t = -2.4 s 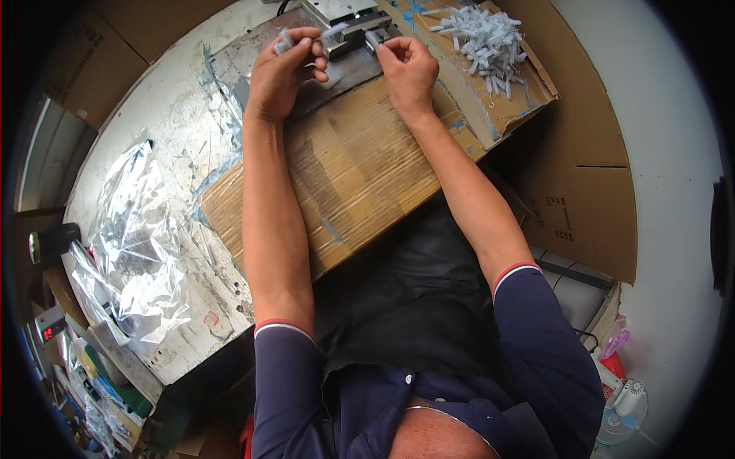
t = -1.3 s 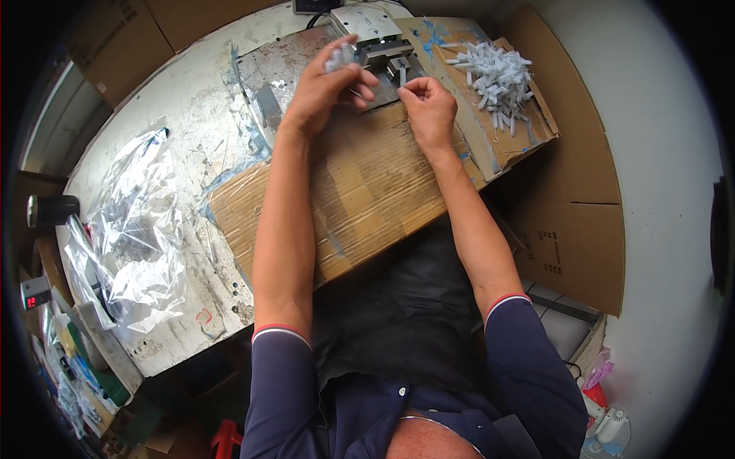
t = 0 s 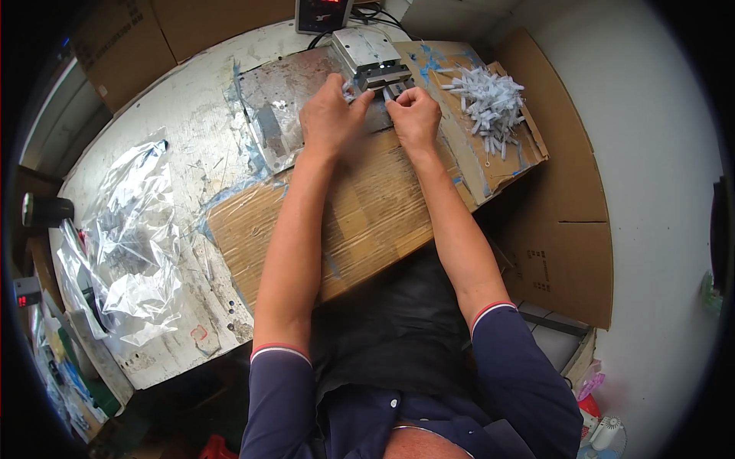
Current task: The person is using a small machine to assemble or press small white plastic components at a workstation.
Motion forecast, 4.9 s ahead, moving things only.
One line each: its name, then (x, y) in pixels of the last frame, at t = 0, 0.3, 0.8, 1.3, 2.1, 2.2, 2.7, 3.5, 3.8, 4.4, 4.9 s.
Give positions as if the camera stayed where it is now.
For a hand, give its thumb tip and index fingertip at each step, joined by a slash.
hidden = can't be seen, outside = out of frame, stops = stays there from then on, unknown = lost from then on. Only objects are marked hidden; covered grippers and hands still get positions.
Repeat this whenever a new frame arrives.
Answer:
bunch of small white plastic tubes: (349, 88) (360, 92) (361, 94) (360, 91) (394, 112) (396, 115) (343, 90) (321, 90) (349, 92) (362, 90) (356, 90)
small white plastic tube: (387, 95) (375, 87) hidden hidden hidden hidden hidden hidden hidden hidden hidden
small white plastic tube: hidden hidden hidden (486, 135) (421, 105) (413, 105) (399, 122) (385, 97) (388, 96) hidden hidden
left hand: (368, 94)/(342, 93) (371, 104)/(351, 91) (363, 98)/(354, 89) (358, 92)/(351, 86) (395, 116)/(398, 108) (401, 120)/(399, 112) (362, 83)/(364, 78) (336, 74)/(330, 81) (364, 89)/(348, 86) (355, 97)/(359, 90) (356, 90)/(354, 81)
right hand: (389, 101)/(398, 104) (405, 109)/(413, 116) (491, 138)/(494, 136) (486, 138)/(487, 134) (437, 103)/(439, 106) (425, 104)/(428, 106) (415, 134)/(418, 135) (394, 111)/(395, 114) (396, 106)/(400, 112) (476, 145)/(475, 136) (473, 135)/(474, 135)

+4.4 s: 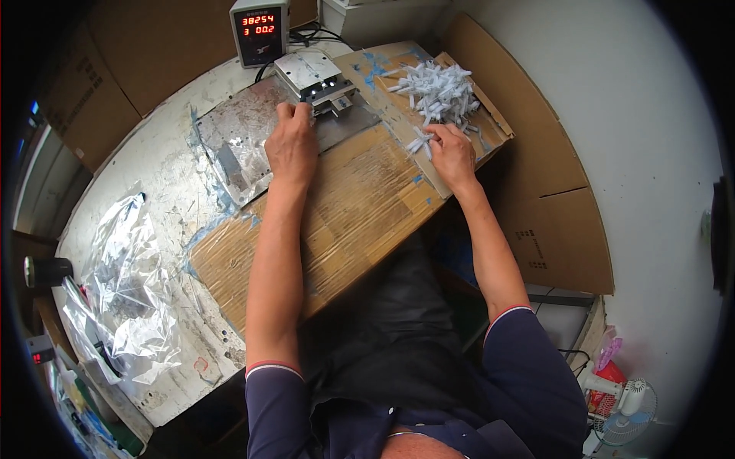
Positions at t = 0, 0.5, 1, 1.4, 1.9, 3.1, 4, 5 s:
bunch of small white plastic tubes: (309, 112) (303, 114) (264, 111) (260, 114) (265, 114) (311, 112) (271, 111) (275, 113)
small white plastic tube: hidden (417, 147) (382, 149) (337, 121) (334, 112) (318, 109) (303, 122) hidden
small white plastic tube: hidden hidden hidden (414, 172) (414, 172) (409, 174) (326, 113) (332, 113)
left hand: (304, 120)/(306, 113) (303, 113)/(299, 105) (276, 102)/(276, 109) (271, 104)/(276, 102) (274, 104)/(277, 105) (305, 120)/(303, 113) (289, 102)/(292, 109) (292, 103)/(283, 109)
right hand: (433, 140)/(431, 132) (427, 131)/(428, 130) (395, 146)/(398, 145) (346, 129)/(350, 132) (341, 119)/(343, 122) (424, 179)/(427, 174) (330, 127)/(334, 126) (340, 122)/(347, 122)

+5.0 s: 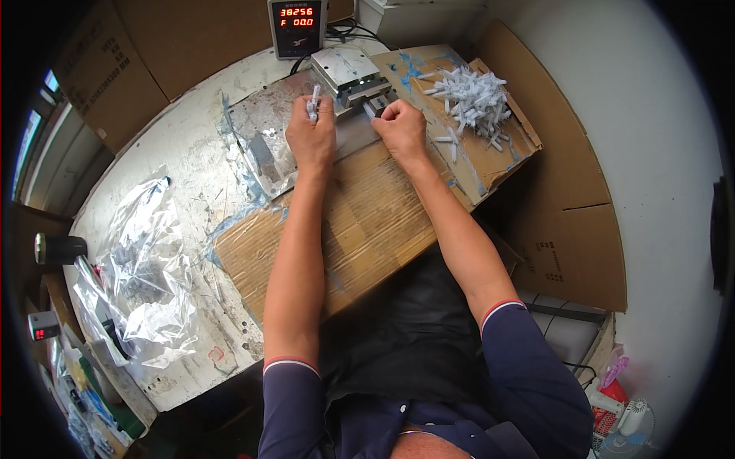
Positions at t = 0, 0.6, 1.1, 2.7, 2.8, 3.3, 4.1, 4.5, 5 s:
bunch of small white plastic tubes: (314, 107) (349, 107) (353, 107) (303, 105) (303, 105) (299, 103) (351, 108) (345, 109) (306, 106)
small white plastic tube: (370, 111) (360, 103) (360, 106) (332, 96) (331, 98) hidden hidden hidden hidden
small white plastic tube: (443, 139) (443, 139) (441, 138) (371, 115) (371, 111) (370, 110) (359, 107) (357, 104) hidden
small white plastic tube: (454, 151) (454, 151) (454, 151) (454, 151) (454, 151) (454, 151) (433, 127) (424, 130) (423, 132)
left hand: (331, 98)/(321, 104) (353, 115)/(341, 109) (346, 114)/(343, 111) (327, 101)/(327, 96) (324, 101)/(326, 95) (315, 101)/(320, 98) (349, 117)/(342, 110) (341, 113)/(339, 111) (331, 104)/(325, 106)
right hand: (377, 121)/(383, 121) (450, 135)/(457, 134) (451, 140)/(452, 136) (379, 120)/(383, 120) (376, 117)/(382, 117) (373, 115)/(381, 116) (439, 133)/(442, 127) (427, 137)/(433, 131) (424, 142)/(431, 140)

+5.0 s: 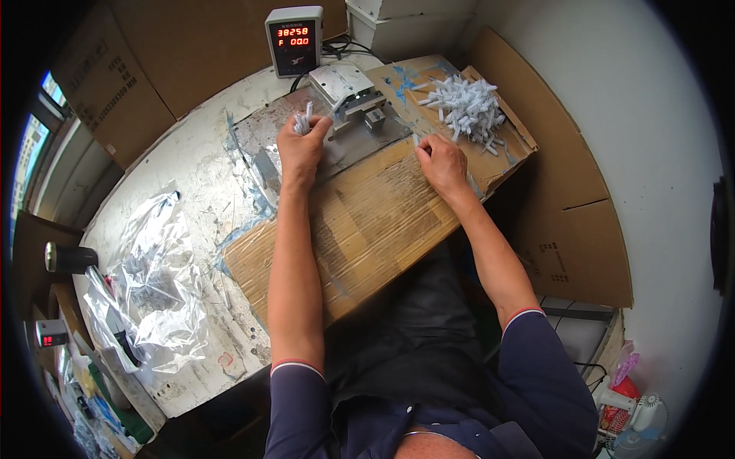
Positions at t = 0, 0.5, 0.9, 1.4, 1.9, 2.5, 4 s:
bunch of small white plastic tubes: (303, 122) (345, 134) (342, 133) (301, 120) (290, 122) (339, 124) (285, 121)
small white plastic tube: (416, 141) (402, 116) (393, 109) (365, 130) (365, 124) (351, 119) hidden
small white plastic tube: (444, 151) (444, 151) (444, 151) (444, 151) (444, 151) (444, 151) (380, 135)
left hand: (327, 119)/(321, 121) (357, 142)/(358, 136) (358, 140)/(358, 134) (324, 119)/(322, 113) (305, 115)/(303, 112) (351, 133)/(333, 122) (305, 111)/(305, 113)
right hand: (419, 150)/(424, 148) (401, 130)/(404, 137) (388, 122)/(387, 129) (368, 137)/(375, 139) (368, 131)/(379, 131) (395, 133)/(402, 135) (384, 142)/(386, 142)

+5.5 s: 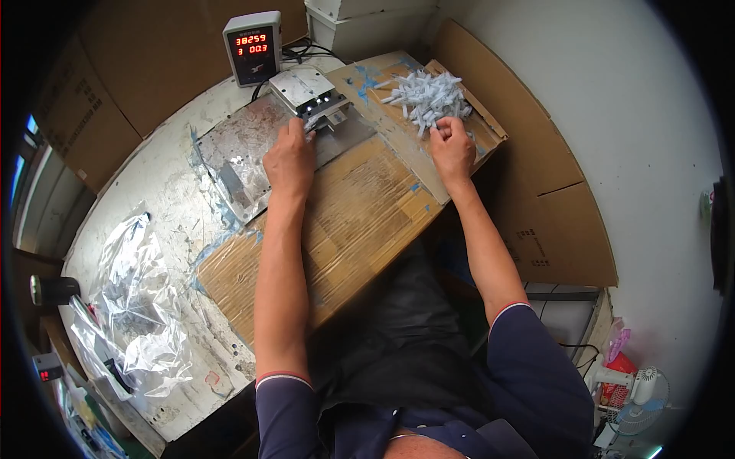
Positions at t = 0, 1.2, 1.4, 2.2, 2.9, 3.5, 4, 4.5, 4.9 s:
bunch of small white plastic tubes: (310, 126) (284, 128) (272, 128) (262, 128) (254, 131) (306, 130) (308, 131) (278, 127) (256, 130)
small white plastic tube: hidden (356, 148) (357, 151) (317, 128) (329, 128) (316, 124) hidden hidden hidden
small white plastic tube: hidden hidden hidden (387, 166) (387, 166) (387, 166) (387, 156) (351, 140) (329, 128)
left hand: (313, 134)/(299, 129) (294, 128)/(292, 122) (291, 124)/(293, 123) (284, 122)/(284, 116) (270, 126)/(268, 116) (315, 137)/(298, 126) (311, 133)/(300, 131) (292, 124)/(285, 129) (276, 123)/(272, 127)
right hand: (431, 132)/(436, 125) (372, 150)/(373, 143) (378, 151)/(379, 145) (329, 146)/(331, 151) (340, 139)/(341, 137) (372, 138)/(373, 136) (394, 159)/(396, 155) (358, 149)/(363, 151) (338, 137)/(340, 141)

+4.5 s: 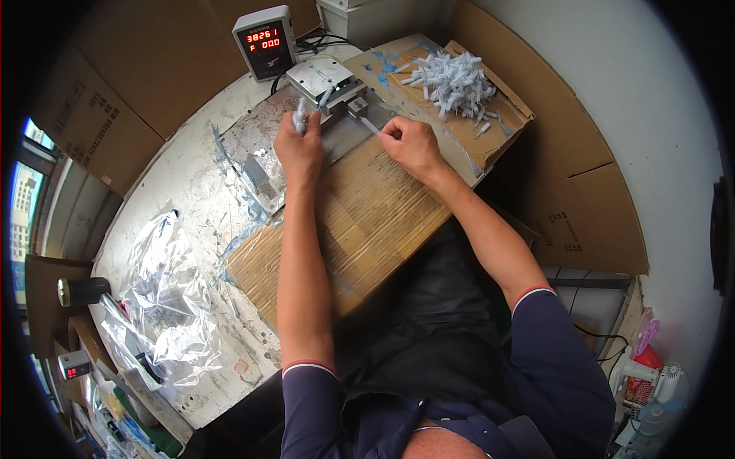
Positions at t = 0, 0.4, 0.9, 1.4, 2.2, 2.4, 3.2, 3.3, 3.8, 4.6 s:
bunch of small white plastic tubes: (300, 117) (278, 121) (281, 122) (326, 123) (323, 118) (316, 118) (322, 116) (324, 117) stops
small white plastic tube: (370, 125) (347, 114) (350, 112) hidden hidden hidden hidden hidden hidden hidden
left hand: (313, 114)/(307, 119) (297, 113)/(293, 117) (296, 116)/(299, 112) (344, 125)/(342, 121) (334, 127)/(315, 116) (328, 127)/(306, 117) (327, 129)/(310, 121) (328, 130)/(312, 122) stops
right hand: (382, 134)/(387, 136) (361, 123)/(364, 127) (357, 116)/(364, 123) (347, 139)/(349, 136) (353, 135)/(357, 127) (351, 135)/(355, 127) (358, 135)/(366, 128) (359, 137)/(365, 131) (362, 125)/(364, 123) (354, 119)/(354, 118)

